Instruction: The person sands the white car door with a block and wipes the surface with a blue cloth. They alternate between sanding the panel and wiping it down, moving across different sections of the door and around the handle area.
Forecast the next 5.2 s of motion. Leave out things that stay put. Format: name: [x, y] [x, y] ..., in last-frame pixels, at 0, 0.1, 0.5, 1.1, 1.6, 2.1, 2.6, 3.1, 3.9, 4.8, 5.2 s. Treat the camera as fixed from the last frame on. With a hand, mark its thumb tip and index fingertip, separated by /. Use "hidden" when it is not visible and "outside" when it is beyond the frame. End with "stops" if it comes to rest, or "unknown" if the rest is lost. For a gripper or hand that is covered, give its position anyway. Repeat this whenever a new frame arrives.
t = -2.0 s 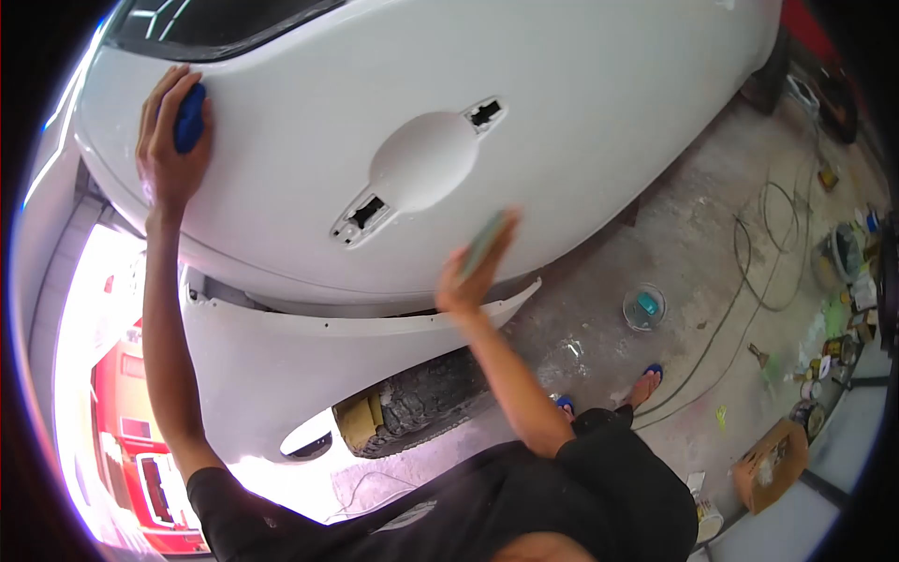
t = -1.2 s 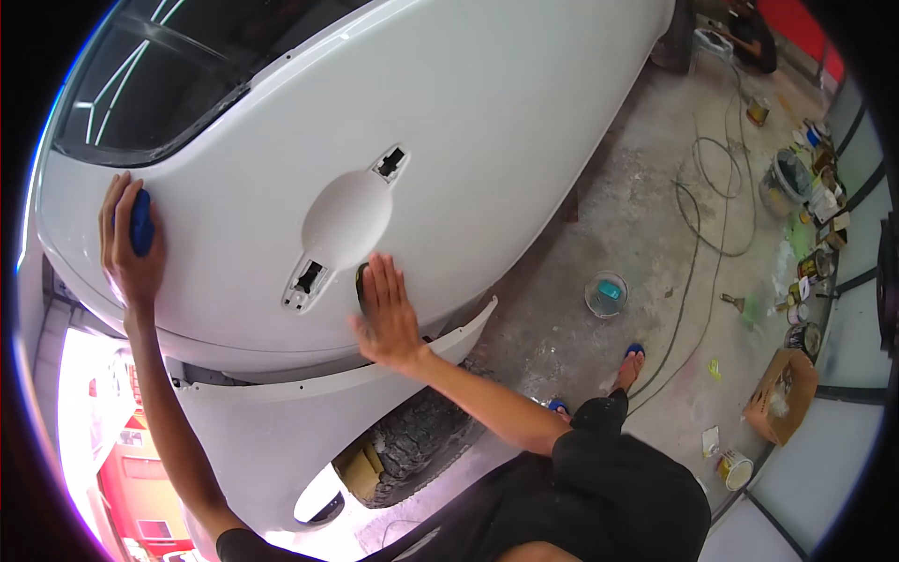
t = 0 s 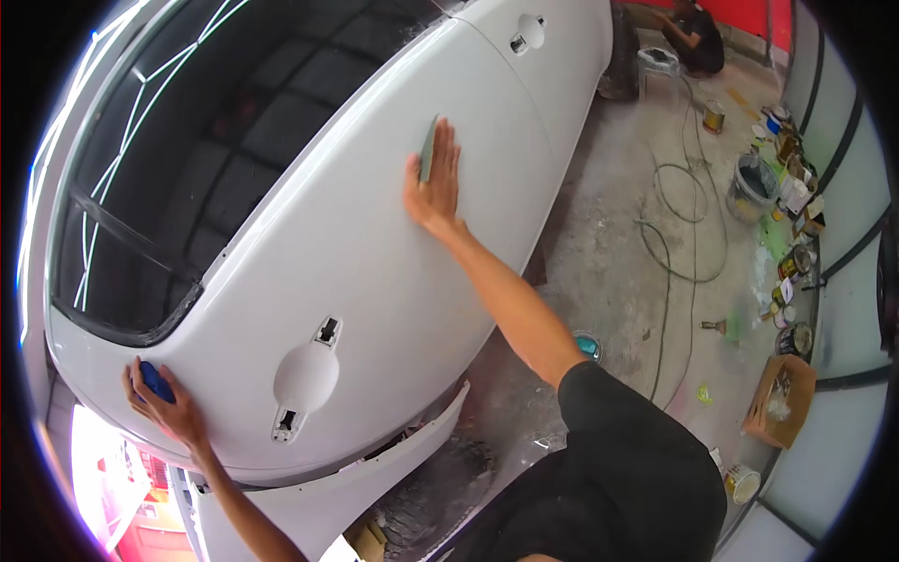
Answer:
blue cloth: [156, 382] [171, 360] [252, 211] [281, 178] [382, 74] [457, 17] [357, 168] [445, 173] [456, 202] [364, 324] [239, 362]
grey-green sanding block: [427, 150] [431, 152] [566, 266] [599, 234] [683, 237] [660, 182] [620, 155] [633, 146] hidden [610, 222] [606, 223]
left hand: [158, 367]/[137, 355] [177, 343]/[146, 334] [269, 198]/[236, 188] [285, 173]/[270, 161] [393, 70]/[377, 69] [478, 20]/[462, 10] [376, 159]/[349, 169] [462, 166]/[443, 173] [469, 191]/[450, 201] [378, 309]/[353, 314] [260, 337]/[234, 350]
right hand: [406, 168]/[436, 131] [416, 164]/[442, 126] [561, 271]/[561, 265] [597, 236]/[605, 253] [674, 219]/[674, 232] [645, 176]/[651, 189] [613, 152]/[620, 165] [625, 146]/[636, 159] [594, 168]/[606, 179] [603, 224]/[613, 232] [600, 223]/[608, 237]

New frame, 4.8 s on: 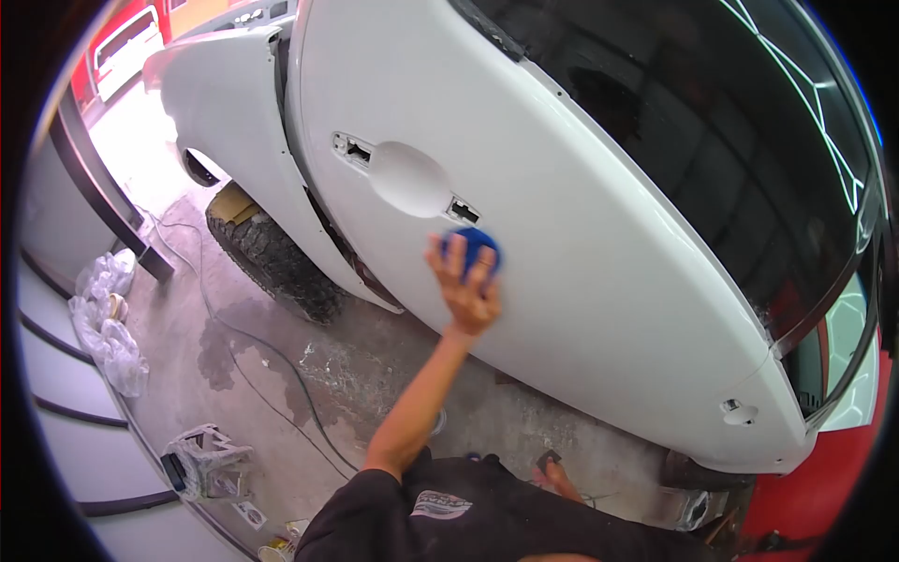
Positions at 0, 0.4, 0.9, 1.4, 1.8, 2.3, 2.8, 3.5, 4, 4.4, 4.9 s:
blue cloth: [472, 253] [428, 111] [518, 120] outside outside [293, 133] [296, 104] outside [455, 178] [399, 191] [350, 156]
grey-green sanding block: [548, 461] [548, 458] [525, 465] [480, 429] [454, 413] [477, 396] [474, 422] [470, 402] [469, 424] [473, 429] [464, 429]
left hand: [488, 268]/[484, 242] [460, 137]/[444, 103] [522, 152]/[536, 111] outside outside [304, 135]/[288, 128] [305, 113]/[295, 95] [349, 11]/outside [470, 198]/[470, 158] [406, 194]/[400, 159] [361, 165]/[343, 136]
right hand: [547, 454]/[537, 462] [548, 452]/[534, 459] [525, 455]/[511, 461] [480, 400]/[464, 408] [454, 401]/[436, 410] [475, 389]/[465, 398] [472, 415]/[464, 423] [470, 396]/[458, 404] [465, 417]/[457, 426] [471, 423]/[463, 430] [465, 422]/[448, 435]

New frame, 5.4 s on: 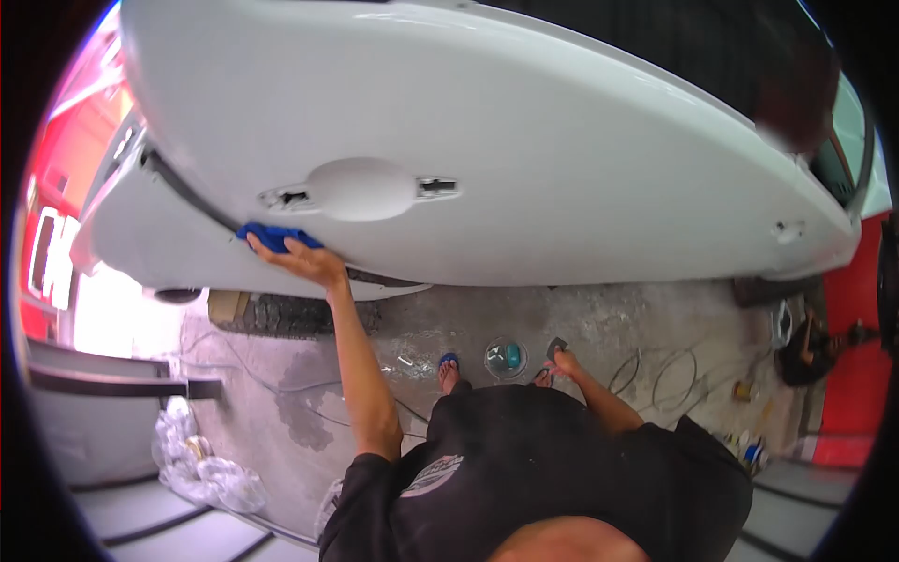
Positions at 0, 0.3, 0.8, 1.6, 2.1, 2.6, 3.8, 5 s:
blue cloth: [278, 237] [459, 219] [684, 197] [738, 168] [760, 161] [765, 164] hidden [756, 157]
grey-green sanding block: [556, 348] [559, 359] [589, 370] [597, 394] [601, 375] [578, 370] [539, 365] [609, 399]
left hand: [293, 237]/[257, 235] [485, 233]/[480, 208] [679, 216]/[706, 199] [730, 174]/[751, 149] [753, 168]/[773, 151] [759, 182]/[781, 163] unknown
right hand: [554, 345]/[549, 356] [555, 354]/[551, 368] [589, 364]/[577, 373] [599, 389]/[588, 393] [600, 370]/[589, 373] [577, 365]/[565, 370] [536, 360]/[525, 368] [611, 393]/[601, 397]

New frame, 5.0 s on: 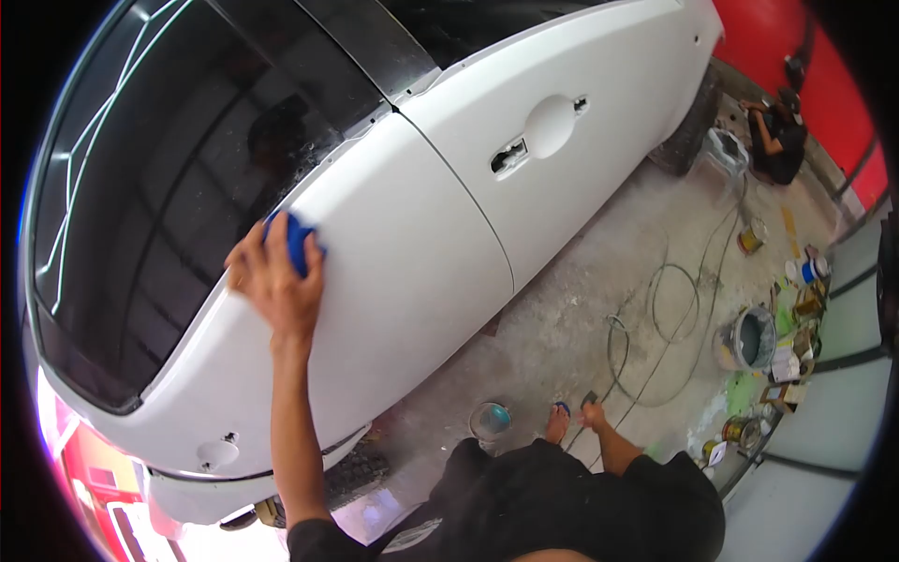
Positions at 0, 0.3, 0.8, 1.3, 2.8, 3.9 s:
blue cloth: [292, 243] [385, 145] [214, 351] [104, 426] [202, 367] [555, 343]
grey-green sanding block: [589, 402] [582, 407] [575, 389] [512, 410] [551, 414] [550, 355]
left hand: [303, 240]/[281, 215] [401, 161]/[381, 130] [231, 348]/[198, 334] [104, 421]/[89, 415] [202, 356]/[184, 343] [558, 335]/[555, 310]
right hand: [583, 397]/[581, 404] [579, 403]/[572, 411] [568, 386]/[564, 392] [505, 412]/[507, 419] [542, 416]/[544, 426] [564, 349]/[543, 348]

